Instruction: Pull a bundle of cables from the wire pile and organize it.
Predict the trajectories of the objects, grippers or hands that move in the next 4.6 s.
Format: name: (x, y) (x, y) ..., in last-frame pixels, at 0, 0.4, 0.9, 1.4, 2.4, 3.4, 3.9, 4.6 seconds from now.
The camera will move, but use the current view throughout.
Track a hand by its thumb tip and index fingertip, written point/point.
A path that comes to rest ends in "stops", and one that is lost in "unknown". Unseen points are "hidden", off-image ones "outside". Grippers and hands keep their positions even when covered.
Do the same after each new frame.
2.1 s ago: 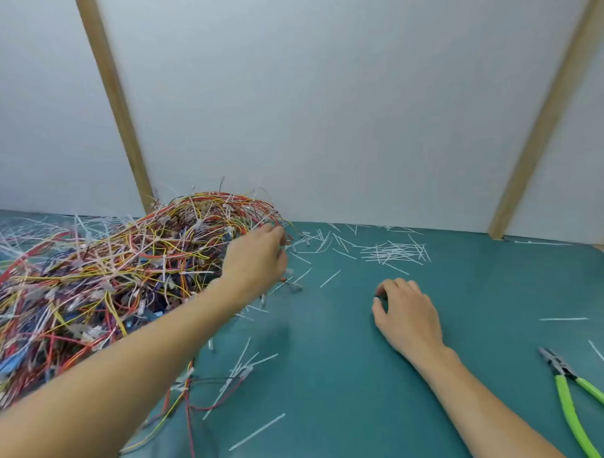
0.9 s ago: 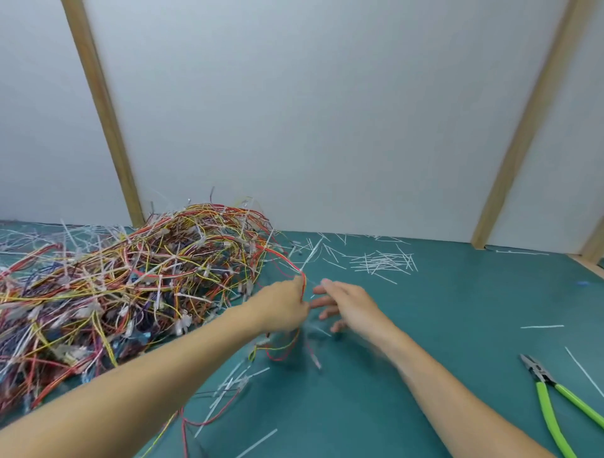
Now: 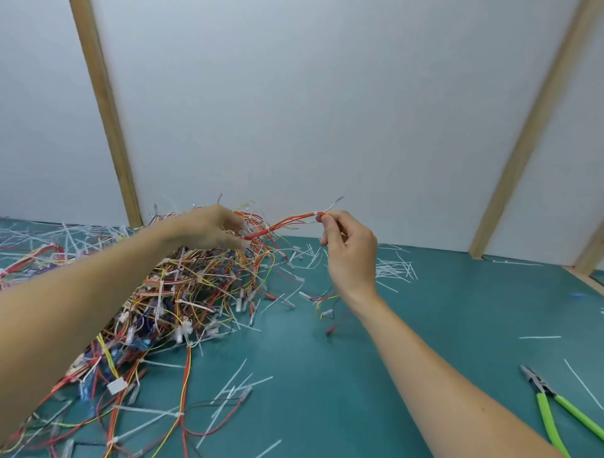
multicolored cable bundle with zip ties: (304, 217) (304, 236) (263, 249) (269, 208) (349, 233) (413, 266) (386, 317) (369, 331)
left hand: (251, 243)/(244, 235) (272, 239)/(272, 236) (224, 241)/(216, 236) (213, 234)/(196, 239) (230, 252)/(231, 221) (349, 271)/(355, 285) (360, 325)/(343, 299) (345, 303)/(342, 307)
right hand: (328, 217)/(317, 222) (315, 244)/(342, 200) (260, 246)/(270, 264) (271, 192)/(271, 207) (388, 207)/(380, 210) (428, 229)/(419, 229) (400, 294)/(394, 299) (383, 298)/(385, 271)

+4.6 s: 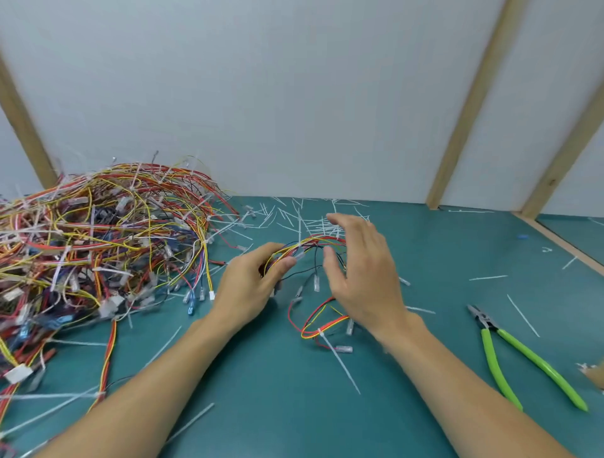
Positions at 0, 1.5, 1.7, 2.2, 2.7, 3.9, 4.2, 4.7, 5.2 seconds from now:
multicolored cable bundle with zip ties: (316, 283) (315, 284) (310, 286) (313, 279) (316, 284) (302, 301) (300, 304) (301, 291) (310, 289)
left hand: (291, 256)/(289, 262) (279, 248)/(284, 267) (274, 248)/(283, 260) (270, 252)/(277, 246) (285, 257)/(290, 249) (286, 254)/(291, 260) (291, 262)/(306, 261) (293, 249)/(277, 226) (306, 264)/(289, 228)
right hand: (330, 248)/(331, 218) (333, 248)/(334, 258) (333, 249)/(329, 254) (342, 248)/(351, 233) (342, 248)/(350, 217) (314, 252)/(305, 246) (310, 255)/(303, 250) (318, 251)/(311, 241) (327, 248)/(320, 241)

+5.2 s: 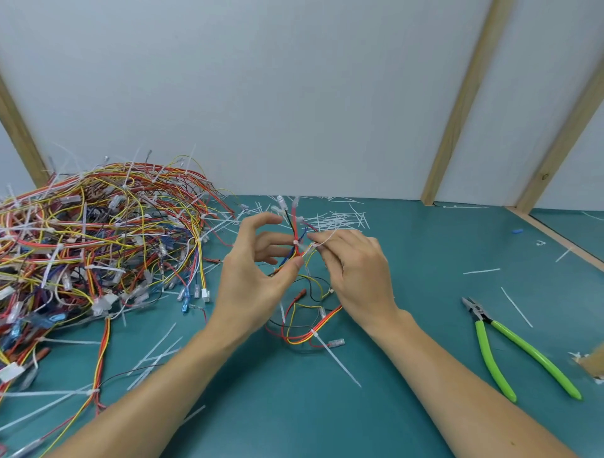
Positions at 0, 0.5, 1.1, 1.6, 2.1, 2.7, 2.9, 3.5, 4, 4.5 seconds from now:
multicolored cable bundle with zip ties: (304, 283) (300, 285) (299, 287) (310, 268) (296, 266) (331, 251) (309, 245) (306, 250) (299, 246) (303, 256)
left hand: (300, 259)/(281, 223) (280, 250)/(269, 239) (270, 244)/(276, 239) (295, 250)/(295, 222) (267, 228)/(280, 230) (311, 258)/(317, 253) (289, 258)/(297, 255) (293, 250)/(291, 256) (261, 239)/(262, 249) (294, 264)/(299, 240)
right hand: (320, 243)/(314, 236) (320, 246)/(315, 242) (316, 250)/(313, 256) (337, 226)/(335, 225) (313, 242)/(336, 214) (364, 223)/(371, 204) (349, 248)/(343, 234) (333, 256)/(330, 242) (335, 238)/(341, 247) (314, 256)/(324, 269)

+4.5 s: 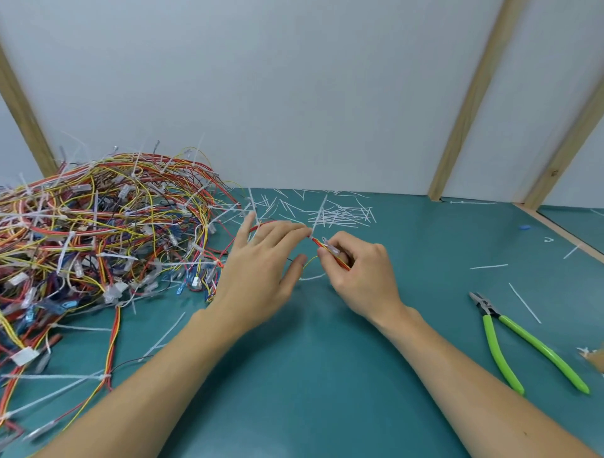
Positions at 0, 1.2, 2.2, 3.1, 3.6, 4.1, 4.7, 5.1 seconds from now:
multicolored cable bundle with zip ties: (311, 247) (304, 238) (288, 255) (305, 238) (310, 242) (315, 247) (300, 239) (317, 246)
left hand: (303, 256)/(308, 232) (263, 221)/(271, 221) (269, 241)/(243, 215) (299, 265)/(298, 266) (230, 226)/(232, 199) (302, 284)/(303, 257) (272, 253)/(272, 237) (252, 244)/(241, 214)
right hand: (322, 248)/(333, 261) (331, 233)/(351, 252) (321, 237)/(292, 236) (315, 261)/(295, 244) (383, 220)/(368, 232) (383, 233)/(398, 195) (312, 256)/(306, 234) (322, 258)/(321, 244)

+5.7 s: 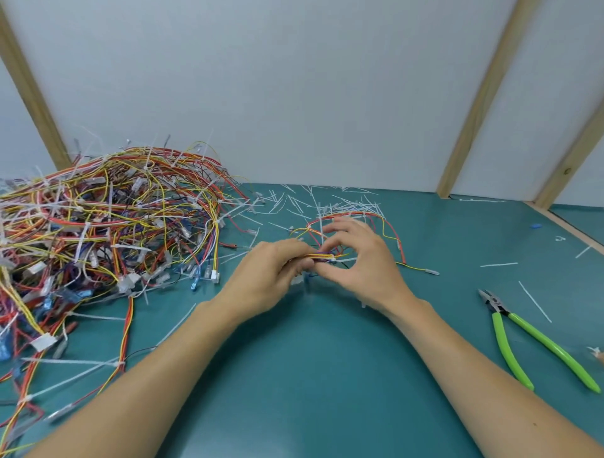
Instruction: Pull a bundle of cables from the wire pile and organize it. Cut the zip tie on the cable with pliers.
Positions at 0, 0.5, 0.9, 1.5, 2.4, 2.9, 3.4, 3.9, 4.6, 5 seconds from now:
multicolored cable bundle with zip ties: (326, 250) (337, 252) (336, 256) (349, 256) (330, 258) (335, 247) (337, 249) (348, 253) (346, 253) (344, 273)
green-handled cutting pliers: (510, 322) (510, 322) (510, 322) (495, 318) (355, 206) (359, 215) (360, 220) (336, 257) (374, 228) (357, 240)
left hand: (311, 257)/(319, 257) (303, 245)/(310, 246) (303, 244)/(301, 261) (306, 246)/(305, 262) (307, 247)/(306, 262) (294, 236)/(303, 243) (295, 235)/(299, 251) (322, 244)/(315, 274) (312, 234)/(318, 250) (324, 250)/(325, 260)
right hand: (314, 267)/(322, 257) (324, 241)/(327, 258) (338, 225)/(345, 218) (480, 329)/(521, 345) (382, 208)/(370, 231) (353, 241)/(359, 208) (359, 222)/(342, 228) (332, 245)/(325, 251) (378, 238)/(345, 238) (329, 259)/(339, 259)

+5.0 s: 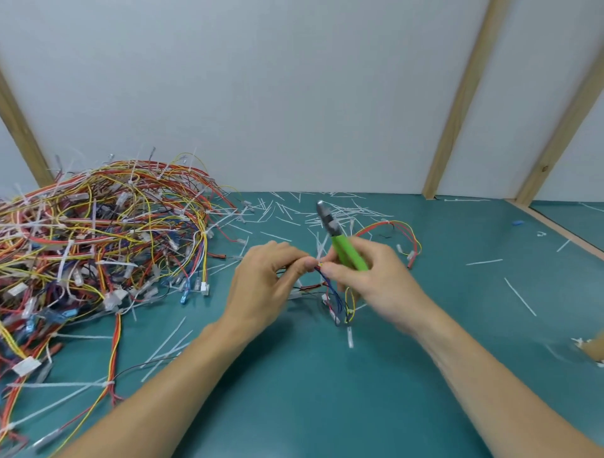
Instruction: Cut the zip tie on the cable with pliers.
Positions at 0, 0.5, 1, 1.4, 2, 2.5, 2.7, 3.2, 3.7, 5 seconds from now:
multicolored cable bundle with zip ties: (332, 279) (334, 252) (323, 255) (319, 255) (313, 259) (306, 262) (305, 263) (311, 266) stops
green-handled cutting pliers: (343, 246) (367, 240) (346, 247) (354, 241) (385, 217) (338, 263) (337, 262) (339, 261) (333, 267) (335, 270)
left hand: (312, 257)/(313, 266) (323, 256)/(322, 263) (308, 247)/(310, 254) (300, 241)/(306, 242) (286, 239)/(297, 237) (285, 241)/(286, 248) (289, 244)/(286, 250) (293, 246)/(291, 254) (295, 250)/(295, 258) (299, 255)/(298, 262)
right hand: (318, 265)/(327, 264) (332, 248)/(344, 245) (319, 253)/(318, 256) (330, 239)/(328, 246) (392, 207)/(364, 228) (330, 264)/(333, 270) (325, 266)/(331, 265) (323, 267)/(332, 268) (329, 263)/(324, 282) (331, 259)/(331, 291)

